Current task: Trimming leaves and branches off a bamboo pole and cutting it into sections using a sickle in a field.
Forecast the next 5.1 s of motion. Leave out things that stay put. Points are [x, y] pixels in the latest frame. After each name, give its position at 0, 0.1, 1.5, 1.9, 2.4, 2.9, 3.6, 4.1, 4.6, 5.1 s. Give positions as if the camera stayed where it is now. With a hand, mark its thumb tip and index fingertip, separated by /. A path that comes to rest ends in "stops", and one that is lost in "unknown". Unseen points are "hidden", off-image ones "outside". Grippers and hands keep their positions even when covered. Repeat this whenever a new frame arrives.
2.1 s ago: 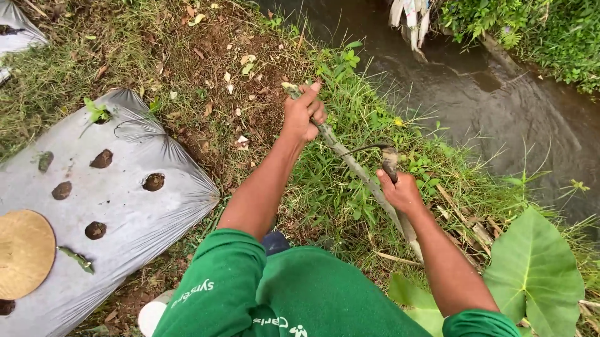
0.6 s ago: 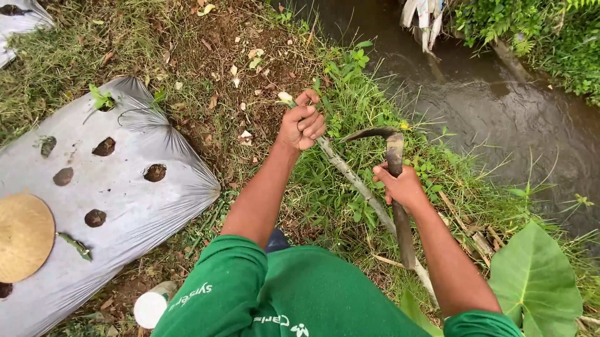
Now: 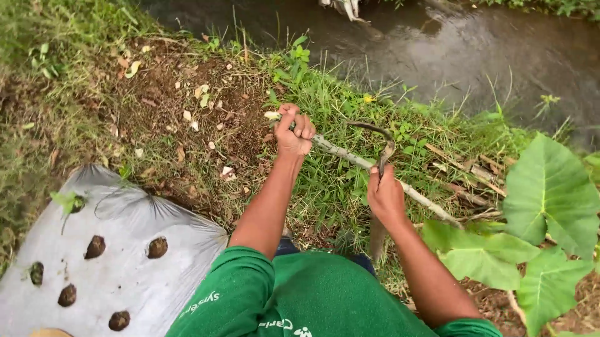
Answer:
sickle with wooden handle: [384, 164] [370, 172] [377, 230] [362, 250] [351, 233] [362, 210] [380, 223] [392, 221] [439, 235] [398, 240]
long pale pole: [367, 166] [379, 169] [414, 248] [414, 248] [414, 248] [414, 248] [419, 252] [421, 240] [438, 217] [441, 236]
short cut pole section: hidden hidden [321, 140] [241, 210] hidden hidden hidden hidden hidden hidden
left hand: [294, 111]/[293, 110] [299, 108]/[299, 110] [330, 130]/[335, 123] [254, 198]/[249, 203] [238, 246]/[233, 248] [308, 233]/[310, 240] [312, 227]/[311, 227] [326, 208]/[316, 213] [379, 160]/[380, 152] [398, 168]/[400, 161]
right hand: [375, 175]/[375, 174] [359, 179]/[359, 181] [367, 231]/[369, 230] [359, 242]/[358, 246] [347, 229]/[347, 231] [355, 213]/[356, 216] [372, 221]/[370, 225] [383, 219]/[380, 221] [422, 231]/[416, 230] [383, 234]/[381, 227]

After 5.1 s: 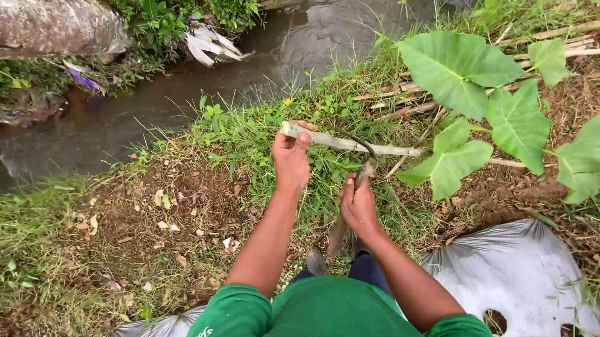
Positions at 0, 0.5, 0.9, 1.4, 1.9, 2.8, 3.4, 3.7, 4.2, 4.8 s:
sickle with wooden handle: [362, 178] [344, 184] [350, 182] [352, 177] [357, 170] [407, 104] [421, 83] [390, 106] [367, 116] [374, 58]
long pale pole: [398, 152] [396, 159] [401, 157] [398, 152] [394, 144] [358, 124] [379, 136] [367, 144] [354, 155] [349, 162]
left hand: [306, 129]/[306, 124] [315, 124]/[314, 142] [312, 123]/[311, 140] [312, 118]/[315, 131] [307, 107]/[308, 113] [273, 90]/[274, 103] [268, 111]/[276, 125] [267, 117]/[273, 131] [257, 132]/[262, 145] [258, 140]/[263, 154]
right hand: [348, 183]/[344, 180] [332, 185]/[329, 188] [337, 182]/[332, 188] [349, 177]/[342, 184] [354, 160]/[342, 169] [400, 102]/[395, 117] [415, 86]/[422, 105] [387, 112]/[398, 126] [362, 123]/[382, 131] [378, 50]/[373, 82]

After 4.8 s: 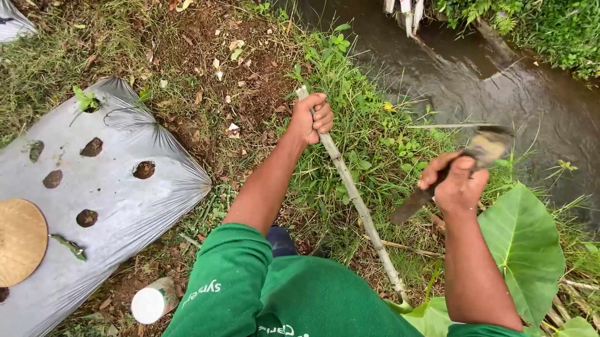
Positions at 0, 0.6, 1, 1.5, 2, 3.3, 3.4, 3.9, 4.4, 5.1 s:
sickle with wooden handle: [464, 161] [375, 172] [396, 174] [454, 167] [360, 177] [365, 211] [365, 210] [363, 255] [324, 203] [318, 204]
long pale pole: [352, 192] [349, 191] [342, 192] [337, 191] [338, 188] [361, 185] [363, 187] [360, 213] [362, 231] [362, 233]
left hand: [324, 96]/[314, 109] [316, 96]/[315, 108] [312, 100]/[310, 111] [319, 101]/[316, 113] [320, 107]/[321, 115] [377, 112]/[370, 118] [376, 117]/[368, 121] [372, 129]/[361, 131] [369, 127]/[358, 131] [363, 160]/[353, 165]
right hand: [474, 160]/[438, 173] [369, 178]/[374, 198] [385, 171]/[383, 192] [430, 157]/[408, 170] [349, 186]/[362, 208] [360, 204]/[355, 218] [359, 205]/[353, 219] [363, 238]/[354, 240] [330, 194]/[304, 190] [321, 195]/[298, 191]

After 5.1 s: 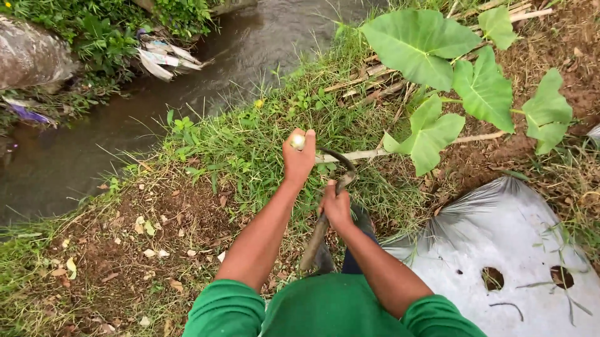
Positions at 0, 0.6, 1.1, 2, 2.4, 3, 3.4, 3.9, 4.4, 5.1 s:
sickle with wooden handle: [338, 187] [371, 180] [372, 185] [349, 202] [354, 195] [369, 156] [378, 133] [370, 137] [364, 144] [431, 141]
long pale pole: [380, 153] [394, 175] [394, 175] [394, 175] [392, 176] [386, 148] [382, 122] [383, 124] [387, 126] [390, 118]
short cut pole section: hidden [277, 170] [282, 299] [302, 311] [302, 311] hidden hidden hidden hidden hidden
left hand: [313, 131]/[315, 141] [290, 155]/[282, 150] [281, 298]/[277, 305] [305, 236]/[307, 236] [311, 233]/[302, 235] [301, 159]/[307, 160] [303, 89]/[306, 100] [325, 86]/[326, 100] [330, 90]/[333, 99] [394, 95]/[383, 111]
right hand: [330, 182]/[320, 202] [365, 168]/[360, 173] [359, 180]/[357, 188] [344, 206]/[348, 210] [348, 197]/[355, 208] [360, 158]/[363, 174] [367, 133]/[362, 153] [362, 134]/[355, 154] [353, 144]/[346, 158] [426, 129]/[408, 141]

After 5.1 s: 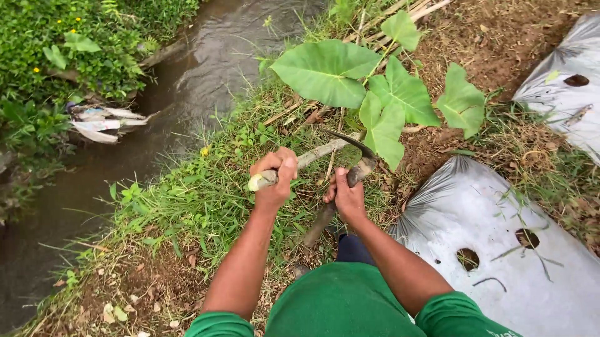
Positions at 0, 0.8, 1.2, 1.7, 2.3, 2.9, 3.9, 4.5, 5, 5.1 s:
sickle with wooden handle: [352, 178] [433, 205] [459, 226] [444, 303] [421, 321] [416, 292] [367, 151] [355, 138] [338, 138] [341, 135]
long pale pole: [323, 151] [385, 153] [411, 164] [419, 217] [413, 224] [405, 195] [349, 103] [338, 81] [315, 93] [317, 96]
left hand: [294, 160]/[288, 177] [392, 215]/[367, 211] [415, 250]/[392, 228] [383, 309]/[385, 294] [371, 299]/[376, 296] [382, 274]/[374, 253] [323, 101]/[318, 79] [275, 57]/[289, 52] [251, 63]/[263, 79] [254, 65]/[263, 81]
right hand: [344, 168]/[332, 182] [426, 190]/[405, 194] [454, 208]/[431, 206] [446, 283]/[425, 270] [427, 304]/[409, 286] [421, 273]/[401, 261] [357, 140]/[342, 151] [346, 125]/[332, 140] [326, 132]/[317, 150] [329, 126]/[321, 144]

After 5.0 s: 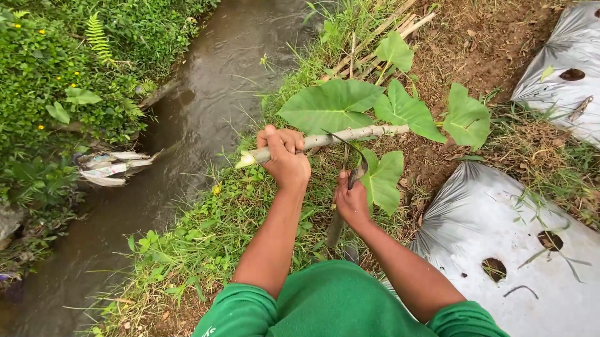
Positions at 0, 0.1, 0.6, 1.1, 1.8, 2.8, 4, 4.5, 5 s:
sickle with wooden handle: [352, 178] [356, 177] [342, 188] [353, 183] [420, 193] [348, 192] [313, 213] [361, 222] [353, 213]
long pale pole: [326, 139] [329, 141] [334, 156] [332, 148] [342, 167] [339, 166] [358, 191] stops
short cut pole section: hidden hidden hidden hidden hidden hidden [260, 165] [272, 238] outside
left hand: [267, 129]/[279, 143] [269, 130]/[280, 144] [285, 140]/[287, 157] [279, 133]/[278, 145] [285, 145]/[285, 162] [266, 146]/[264, 157] [276, 160]/[263, 158] [269, 230]/[263, 227] outside
right hand: [341, 174]/[333, 191] [344, 170]/[337, 186] [332, 178]/[327, 185] [341, 174]/[330, 187] [399, 175]/[370, 197] [340, 182]/[329, 201] [306, 208]/[298, 227] [354, 217]/[351, 234] [345, 215]/[349, 226]

